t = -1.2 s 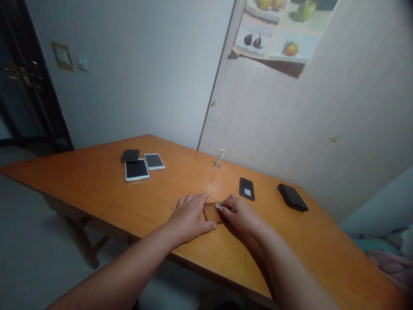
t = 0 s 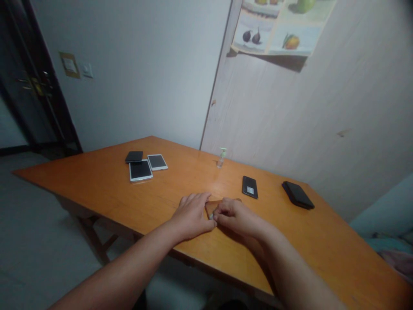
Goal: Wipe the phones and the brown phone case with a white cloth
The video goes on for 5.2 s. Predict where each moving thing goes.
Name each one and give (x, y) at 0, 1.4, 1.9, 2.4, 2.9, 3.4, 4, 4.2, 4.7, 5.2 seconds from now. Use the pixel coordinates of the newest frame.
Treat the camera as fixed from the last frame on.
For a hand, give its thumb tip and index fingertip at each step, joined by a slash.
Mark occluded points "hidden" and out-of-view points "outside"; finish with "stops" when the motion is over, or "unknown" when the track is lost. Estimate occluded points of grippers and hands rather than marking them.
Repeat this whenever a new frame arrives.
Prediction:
translucent brown phone case: (215, 208) (222, 202) (226, 202) (214, 208) (214, 211) (215, 212) (216, 214) (216, 214) (216, 210) (215, 211)
small white cloth: (215, 217) (233, 202) (234, 202) (230, 197) (218, 199) (218, 196) (217, 194) (215, 201) (223, 195) (223, 194)
left hand: (214, 222)/(213, 197) (205, 200)/(207, 199) (213, 188)/(213, 186) (221, 195)/(214, 179) (217, 217)/(214, 188) (218, 216)/(217, 190) stops
right hand: (221, 216)/(218, 219) (237, 202)/(239, 205) (238, 197)/(239, 198) (235, 190)/(236, 193) (222, 203)/(219, 198) (223, 200)/(219, 195) (218, 201)/(215, 200) (218, 203)/(214, 203) (226, 199)/(224, 199) (224, 198)/(223, 199)

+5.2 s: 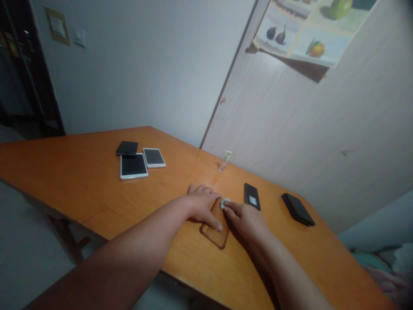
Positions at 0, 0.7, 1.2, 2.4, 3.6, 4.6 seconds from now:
small white cloth: (225, 203) (226, 207) (223, 209) (209, 220) (216, 224) (210, 226)
left hand: (221, 231)/(222, 198) (220, 229)/(222, 199) (220, 229)/(221, 197) (215, 204)/(221, 201) (217, 216)/(221, 201) (218, 213)/(221, 201)
right hand: (227, 209)/(224, 208) (229, 213)/(225, 218) (225, 215)/(221, 220) (217, 224)/(211, 229) (221, 228)/(220, 234) (217, 227)/(216, 229)

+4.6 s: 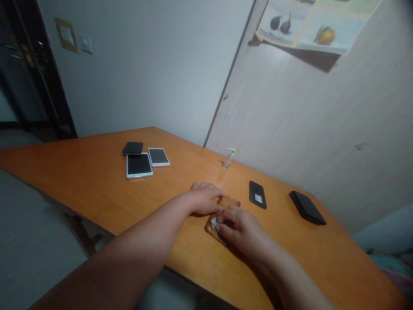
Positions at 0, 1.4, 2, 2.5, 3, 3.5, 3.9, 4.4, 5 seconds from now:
small white cloth: (214, 223) (232, 207) (227, 212) (225, 209) (225, 197) (231, 206) (228, 218) stops
right hand: (221, 224)/(221, 226) (234, 213)/(230, 212) (229, 216)/(227, 221) (227, 212)/(224, 219) (226, 205)/(222, 203) (231, 215)/(229, 217) (232, 223)/(232, 229) stops

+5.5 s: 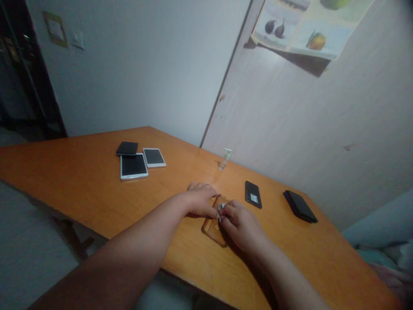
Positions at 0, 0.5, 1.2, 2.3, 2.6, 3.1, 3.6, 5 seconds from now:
small white cloth: (221, 209) (218, 201) (218, 211) (221, 207) (224, 205) (213, 211) (221, 206) (222, 225)
left hand: (220, 219)/(220, 200) (220, 220)/(220, 202) (217, 221)/(220, 201) (218, 212)/(225, 207) (210, 220)/(220, 204) (208, 218)/(219, 204) stops
right hand: (225, 216)/(220, 217) (221, 209)/(215, 204) (225, 221)/(214, 214) (225, 208)/(222, 209) (227, 208)/(224, 210) (221, 212)/(216, 212) (225, 208)/(222, 209) (229, 222)/(223, 223)

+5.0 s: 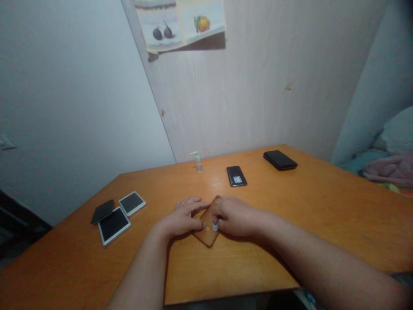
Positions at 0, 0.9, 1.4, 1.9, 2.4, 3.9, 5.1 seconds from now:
small white cloth: (215, 226) (217, 212) (218, 205) (211, 209) (208, 214) (199, 222) (214, 208)
left hand: (203, 227)/(208, 207) (205, 228)/(209, 207) (205, 228)/(208, 207) (205, 228)/(209, 207) (204, 228)/(210, 206) (203, 214)/(209, 207) (203, 214)/(210, 207)
right hand: (219, 219)/(216, 223) (222, 211)/(217, 212) (221, 206)/(220, 208) (217, 208)/(215, 209) (216, 213)/(208, 214) (205, 231)/(199, 234) (214, 214)/(217, 215)

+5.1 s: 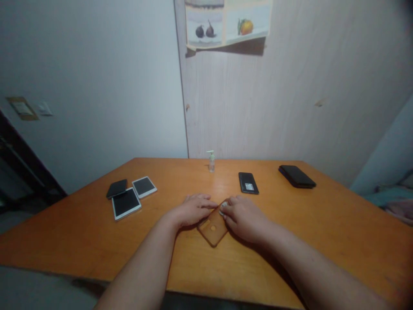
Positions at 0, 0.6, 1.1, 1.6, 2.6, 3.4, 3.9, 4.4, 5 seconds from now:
translucent brown phone case: (217, 222) (218, 222) (217, 222) (215, 225) (218, 222) (220, 223) (221, 223) (222, 217) (224, 211)
small white cloth: (223, 208) (223, 207) (221, 210) (218, 218) (219, 211) (216, 223) (215, 227) (225, 207) (234, 218)
right hand: (223, 214)/(224, 216) (225, 209)/(226, 212) (223, 211)/(225, 214) (225, 215)/(218, 217) (224, 225)/(219, 226) (224, 234)/(222, 236) (227, 230)/(220, 236) (229, 207)/(220, 201) (234, 209)/(239, 213)

